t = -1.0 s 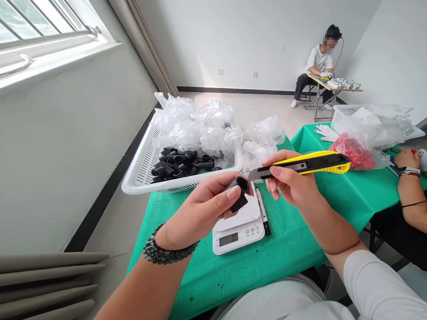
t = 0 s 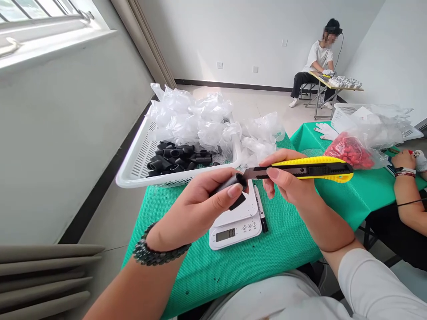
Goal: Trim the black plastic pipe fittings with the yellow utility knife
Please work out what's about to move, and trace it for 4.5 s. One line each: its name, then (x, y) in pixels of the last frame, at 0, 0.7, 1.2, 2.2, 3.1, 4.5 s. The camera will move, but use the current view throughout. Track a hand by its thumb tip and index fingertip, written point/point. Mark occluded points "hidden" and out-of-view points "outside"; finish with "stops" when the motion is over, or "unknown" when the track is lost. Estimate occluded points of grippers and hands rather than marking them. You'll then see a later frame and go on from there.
yellow utility knife: (300, 170) (301, 170) (302, 171) (310, 189) (308, 186) (308, 174)
black plastic tee pipe fitting: (232, 188) (229, 195) (234, 196) (231, 200) (232, 204) (236, 196)
left hand: (245, 184)/(242, 198) (253, 202)/(245, 193) (254, 201)/(246, 190) (249, 211)/(253, 202) (253, 213)/(250, 202) (253, 201)/(246, 187)
right hand: (266, 169)/(259, 168) (271, 170)/(265, 168) (272, 171)/(267, 171) (272, 187)/(269, 185) (274, 186)/(270, 184) (270, 173)/(267, 175)

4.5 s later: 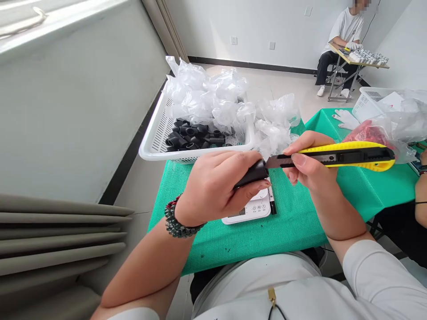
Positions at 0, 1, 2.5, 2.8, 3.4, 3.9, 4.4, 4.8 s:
yellow utility knife: (332, 157) (328, 154) (339, 162) (341, 163) (340, 168) (340, 177) (337, 176) (333, 171)
black plastic tee pipe fitting: (251, 174) (255, 171) (264, 169) (264, 172) (269, 180) (270, 184) (268, 180) (265, 175)
left hand: (268, 181)/(261, 167) (269, 178)/(256, 156) (276, 174)/(275, 164) (277, 178)/(278, 168) (284, 189)/(282, 175) (282, 189)/(282, 178) (281, 185)/(278, 177) (277, 177)/(274, 167)
right hand: (290, 153)/(285, 156) (286, 152)/(282, 155) (298, 155)/(303, 154) (301, 151)/(306, 157) (303, 156)/(307, 164) (301, 161)/(307, 170) (296, 155)/(303, 172) (292, 149)/(297, 167)

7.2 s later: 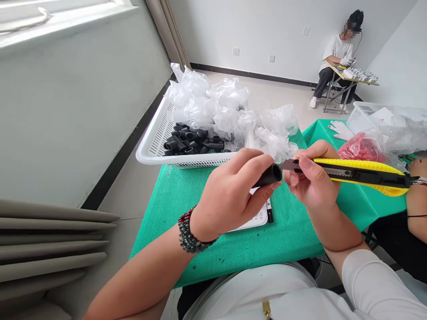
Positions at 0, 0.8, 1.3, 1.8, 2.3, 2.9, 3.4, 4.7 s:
yellow utility knife: (347, 172) (347, 171) (349, 172) (354, 177) (352, 173) (350, 169) (352, 179) (353, 182)
black plastic tee pipe fitting: (266, 176) (267, 178) (266, 180) (267, 186) (268, 187) (261, 177) (265, 183) (264, 189)
left hand: (275, 181)/(278, 167) (274, 182)/(279, 169) (273, 183)/(279, 171) (278, 190)/(283, 176) (278, 190)/(283, 177) (273, 180)/(275, 167) (279, 193)/(278, 176) (283, 199)/(276, 191)
right hand: (301, 156)/(305, 163) (297, 158)/(300, 166) (305, 158)/(308, 163) (303, 166)/(304, 171) (301, 167)/(303, 171) (305, 157)/(308, 166) (305, 166)/(300, 166) (301, 172)/(296, 175)

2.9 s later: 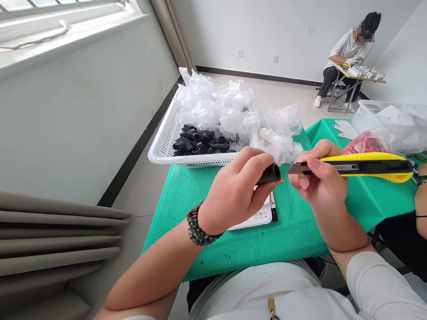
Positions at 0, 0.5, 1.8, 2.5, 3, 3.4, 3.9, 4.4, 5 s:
yellow utility knife: (352, 167) (354, 177) (356, 180) (352, 188) (353, 181) (355, 180) (356, 176) stops
black plastic tee pipe fitting: (266, 175) (269, 182) (269, 187) (267, 195) (263, 191) (264, 193) (266, 191) (271, 191) (272, 190)
left hand: (278, 179)/(279, 166) (283, 190)/(282, 175) (287, 196)/(280, 189) (288, 202)/(280, 201) (284, 203)/(276, 194) (283, 206)/(281, 195) (284, 203)/(281, 189) (289, 204)/(279, 182) (288, 202)/(279, 177)
right hand: (308, 156)/(311, 165) (308, 165)/(303, 165) (304, 170)/(299, 174) (300, 179)/(299, 182) (295, 174)/(295, 181) (295, 173)/(295, 182) (296, 168)/(295, 182) (300, 169)/(302, 182) (298, 167)/(301, 183)

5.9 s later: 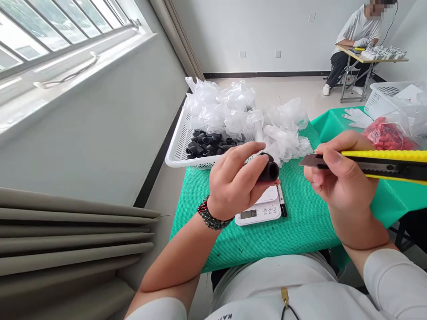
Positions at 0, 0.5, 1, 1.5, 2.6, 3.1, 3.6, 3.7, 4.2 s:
yellow utility knife: (368, 164) (357, 168) (355, 169) (355, 164) (360, 173) (352, 183) (344, 192) (338, 197) (330, 205)
black plastic tee pipe fitting: (266, 168) (260, 182) (264, 174) (267, 172) (258, 172) (251, 176) (259, 183) stops
left hand: (280, 180)/(273, 161) (286, 191)/(271, 168) (283, 189)/(274, 169) (285, 186)/(280, 168) (275, 187)/(263, 165) (257, 173)/(258, 171) (269, 170)/(264, 174) (271, 169)/(266, 170) (276, 172)/(273, 181)
right hand: (322, 149)/(323, 159) (303, 159)/(304, 164) (303, 160)/(303, 166) (303, 158)/(302, 162) (314, 158)/(310, 162) unknown

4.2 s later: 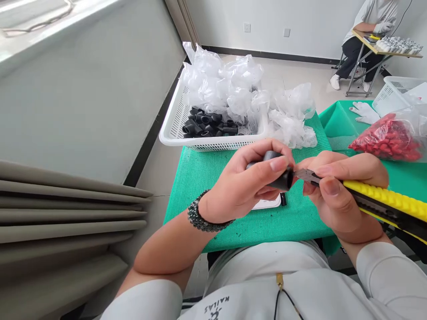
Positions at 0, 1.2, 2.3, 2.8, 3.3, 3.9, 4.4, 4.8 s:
yellow utility knife: (364, 197) (366, 181) (368, 176) (366, 174) (359, 171) (343, 161) (397, 146) (392, 150)
black plastic tee pipe fitting: (272, 170) (271, 168) (267, 167) (265, 173) (262, 179) (262, 186) (274, 155) (275, 153)
left hand: (302, 156)/(288, 167) (295, 152)/(281, 163) (281, 159)/(275, 161) unknown
right hand: (317, 182)/(320, 188) (311, 169)/(315, 175) (308, 154)/(308, 170) (310, 154)/(305, 170) (307, 153)/(302, 172) (292, 157)/(299, 173) (358, 127)/(356, 133) (330, 137)/(335, 141)

